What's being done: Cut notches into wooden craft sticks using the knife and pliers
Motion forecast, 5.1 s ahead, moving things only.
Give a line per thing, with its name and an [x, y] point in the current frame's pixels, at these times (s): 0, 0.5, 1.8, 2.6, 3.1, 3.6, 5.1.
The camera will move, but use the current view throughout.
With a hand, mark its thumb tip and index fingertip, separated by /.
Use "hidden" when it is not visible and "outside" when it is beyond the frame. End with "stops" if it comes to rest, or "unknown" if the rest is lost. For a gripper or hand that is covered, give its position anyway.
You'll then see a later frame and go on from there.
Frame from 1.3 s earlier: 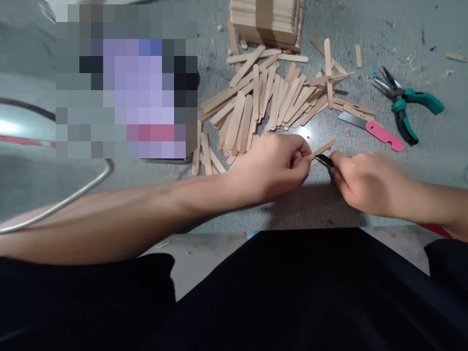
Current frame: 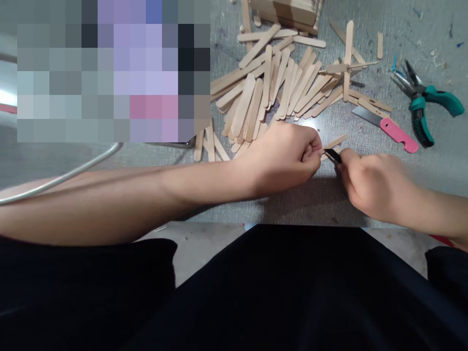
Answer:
blue utility knife with black blade: [335, 156] [336, 157] [332, 159] [329, 161] [330, 157] [327, 162] [324, 168]
wooden craft stick: [325, 147] [328, 147] [326, 149] [324, 151] [327, 145] [326, 131] [325, 145]
left hand: [310, 156]/[312, 164] [313, 156]/[311, 164] [314, 158]/[308, 163] [312, 161]/[309, 166] [319, 158]/[311, 161] [317, 151]/[307, 154] [316, 154]/[298, 164]
right hand: [348, 169]/[346, 170] [349, 170]/[347, 172] [354, 176]/[343, 173] [352, 177]/[344, 177] [352, 173]/[347, 176] [349, 161]/[348, 165] [345, 174]/[340, 180]

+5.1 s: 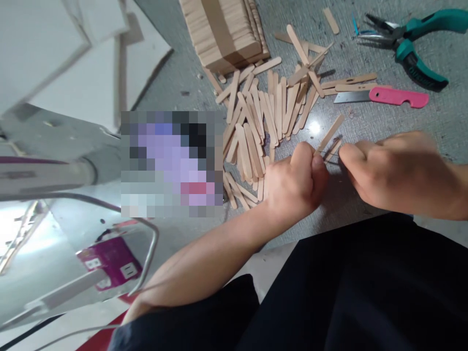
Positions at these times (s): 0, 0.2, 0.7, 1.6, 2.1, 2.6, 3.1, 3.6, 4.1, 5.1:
blue utility knife with black blade: [334, 163] [334, 152] [323, 146] [326, 151] [325, 153] [325, 151] [330, 152] hidden hidden hidden
wooden craft stick: [323, 143] [322, 143] [311, 129] [318, 144] [317, 147] [317, 145] [307, 140] [324, 156] [325, 160] [325, 160]
left hand: [319, 155]/[307, 173] [320, 150]/[306, 170] [312, 142]/[312, 158] [313, 155]/[307, 170] [312, 156]/[306, 172] [308, 150]/[300, 169] [301, 147]/[295, 169] [314, 164]/[299, 174] [313, 171]/[302, 176] [312, 171]/[301, 176]
right hand: [357, 160]/[356, 166] [357, 162]/[357, 168] [342, 147]/[340, 151] [354, 152]/[350, 165] [355, 158]/[346, 169] [356, 158]/[347, 168] [352, 159]/[348, 164] [365, 151]/[371, 166] [368, 139]/[370, 166] [381, 135]/[373, 158]

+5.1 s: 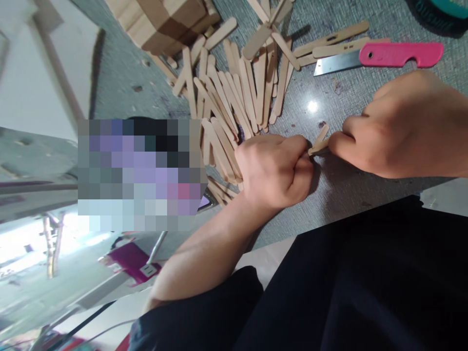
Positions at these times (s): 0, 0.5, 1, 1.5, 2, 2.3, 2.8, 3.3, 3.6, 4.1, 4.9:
blue utility knife with black blade: hidden hidden hidden hidden hidden hidden [329, 148] [332, 137] [329, 135] [327, 136] [324, 130]
wooden craft stick: [314, 150] [314, 150] [312, 151] [311, 152] [311, 152] [311, 152] [311, 153] [312, 141] [316, 139] [314, 139] [313, 135]
left hand: [301, 163]/[287, 172] [301, 164]/[288, 172] [299, 162]/[286, 174] [298, 161]/[284, 174] [297, 160]/[283, 175] [297, 161]/[284, 174] [299, 162]/[287, 174] [302, 150]/[293, 168] [309, 148]/[297, 165] [307, 147]/[299, 162] [304, 138]/[301, 153]
right hand: [381, 112]/[372, 142] [380, 116]/[369, 142] [388, 102]/[369, 132] [386, 103]/[375, 134] [383, 104]/[378, 134] [367, 101]/[381, 136] [363, 122]/[388, 135] [350, 141]/[368, 146] [344, 141]/[363, 150] [346, 142]/[359, 151] [338, 137]/[344, 145]

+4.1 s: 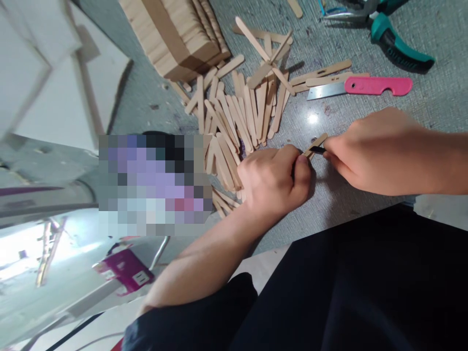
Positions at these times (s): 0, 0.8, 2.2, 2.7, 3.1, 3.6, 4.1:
blue utility knife with black blade: [320, 150] [317, 145] [316, 147] [315, 146] [315, 136] [320, 134] [323, 142]
wooden craft stick: [308, 152] [307, 149] [307, 148] [299, 139] [300, 137] [301, 138] [305, 146]
left hand: [301, 159]/[294, 173] [299, 152]/[296, 164] [301, 153]/[299, 166] [294, 146]/[296, 159] [290, 143]/[298, 151] [292, 148]/[305, 150] [320, 170]/[309, 130]
right hand: [336, 155]/[349, 163] [329, 151]/[336, 158] [337, 159]/[337, 164] [335, 158]/[339, 163] [320, 145]/[320, 146] [324, 143]/[315, 141] [328, 154]/[310, 151]

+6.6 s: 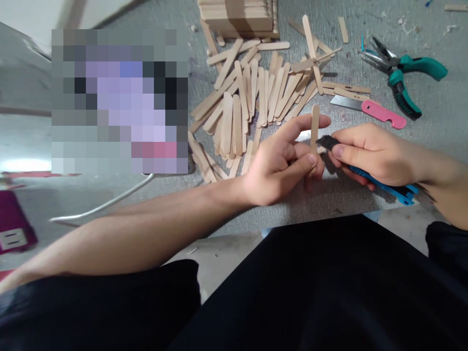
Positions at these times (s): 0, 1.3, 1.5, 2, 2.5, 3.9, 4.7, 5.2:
blue utility knife with black blade: [351, 164] [333, 145] [332, 146] [330, 148] [332, 142] [329, 145] [333, 142] [326, 139]
left hand: [324, 159]/[328, 124] [317, 149]/[316, 135] [321, 148]/[315, 133] [322, 147]/[319, 127] [321, 146]/[325, 124] [322, 156]/[327, 127] [318, 144]/[322, 132] [308, 146]/[318, 135]
right hand: [320, 157]/[341, 168] [335, 154]/[360, 165] [335, 155]/[358, 169] [335, 157]/[339, 172] [335, 150]/[335, 158] [330, 154]/[335, 165] [335, 151]/[339, 157] [331, 146]/[333, 156]

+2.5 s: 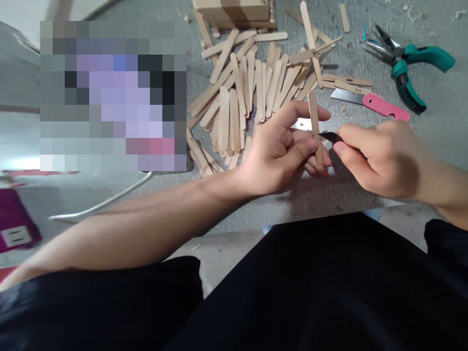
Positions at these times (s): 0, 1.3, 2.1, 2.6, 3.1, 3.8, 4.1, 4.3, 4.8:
blue utility knife with black blade: [333, 137] [329, 141] [333, 138] [326, 135] [325, 135] [324, 137] [322, 135] stops
left hand: [321, 142]/[325, 119] [322, 152]/[327, 122] [318, 140]/[322, 128] [308, 142]/[318, 131] [312, 142]/[321, 135] [310, 148]/[319, 138] [309, 147]/[318, 136] [309, 147]/[318, 137] [305, 144]/[315, 133]

